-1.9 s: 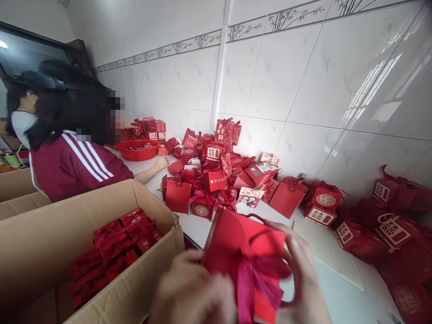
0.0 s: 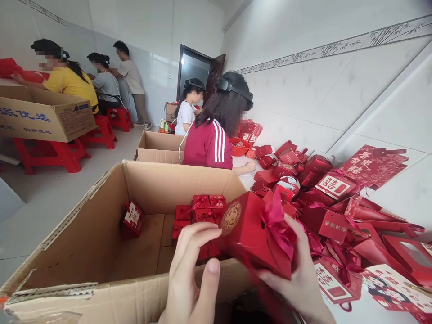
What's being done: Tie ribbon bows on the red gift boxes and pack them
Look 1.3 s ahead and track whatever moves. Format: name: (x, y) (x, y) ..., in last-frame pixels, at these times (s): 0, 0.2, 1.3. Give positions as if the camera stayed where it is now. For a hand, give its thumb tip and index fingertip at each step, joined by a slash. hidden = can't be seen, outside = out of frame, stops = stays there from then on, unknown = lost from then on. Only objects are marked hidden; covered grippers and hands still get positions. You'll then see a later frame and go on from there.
red gift box with ribbon bow: (258, 234) (269, 239) (253, 222)
left hand: (210, 256)/(218, 235) (231, 260)/(232, 227) (189, 245)/(194, 239)

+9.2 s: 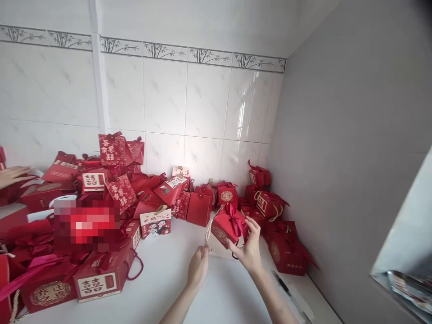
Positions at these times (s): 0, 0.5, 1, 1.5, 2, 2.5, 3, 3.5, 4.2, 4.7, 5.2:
red gift box with ribbon and gold emblem: (228, 227) (218, 234) (215, 278) (216, 281) (215, 279) (215, 280) (214, 278) (212, 277) (211, 270) (214, 253) (217, 262)
left hand: (206, 246)/(209, 256) (209, 238)/(205, 229) (207, 243)/(207, 255) (204, 257)/(184, 264) (205, 261)/(193, 273) (198, 243)/(190, 248) (186, 233)/(184, 236) (165, 223)/(164, 233) (205, 205)/(212, 203) (217, 205)/(220, 208) (185, 204)/(167, 229)
right hand: (229, 239)/(245, 222) (214, 256)/(227, 235) (235, 236)/(230, 259) (231, 270)/(244, 303) (226, 291)/(243, 298) (235, 258)/(243, 273) (254, 242)/(261, 256) (270, 236)/(278, 248) (236, 205)/(226, 204) (231, 201)/(223, 205) (248, 206)/(252, 222)

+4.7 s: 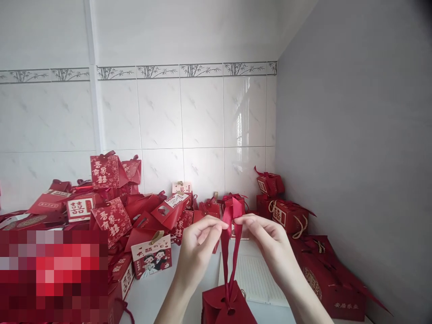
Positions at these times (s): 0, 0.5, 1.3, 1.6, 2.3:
red gift box with ribbon and gold emblem: (228, 309) outside outside outside outside
left hand: (225, 226)/(230, 229) (177, 229)/(154, 272) (223, 317)/outside outside outside
right hand: (243, 217)/(233, 224) (269, 223)/(279, 246) (256, 322)/outside outside outside

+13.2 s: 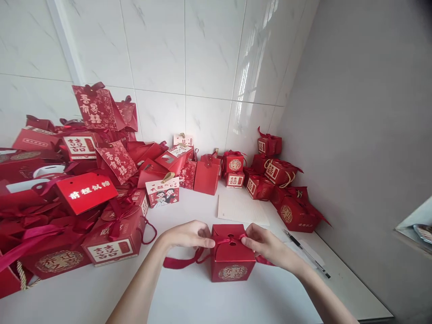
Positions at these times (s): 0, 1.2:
left hand: (217, 246)/(208, 243) (199, 242)/(201, 248)
right hand: (241, 236)/(249, 243) (250, 242)/(248, 251)

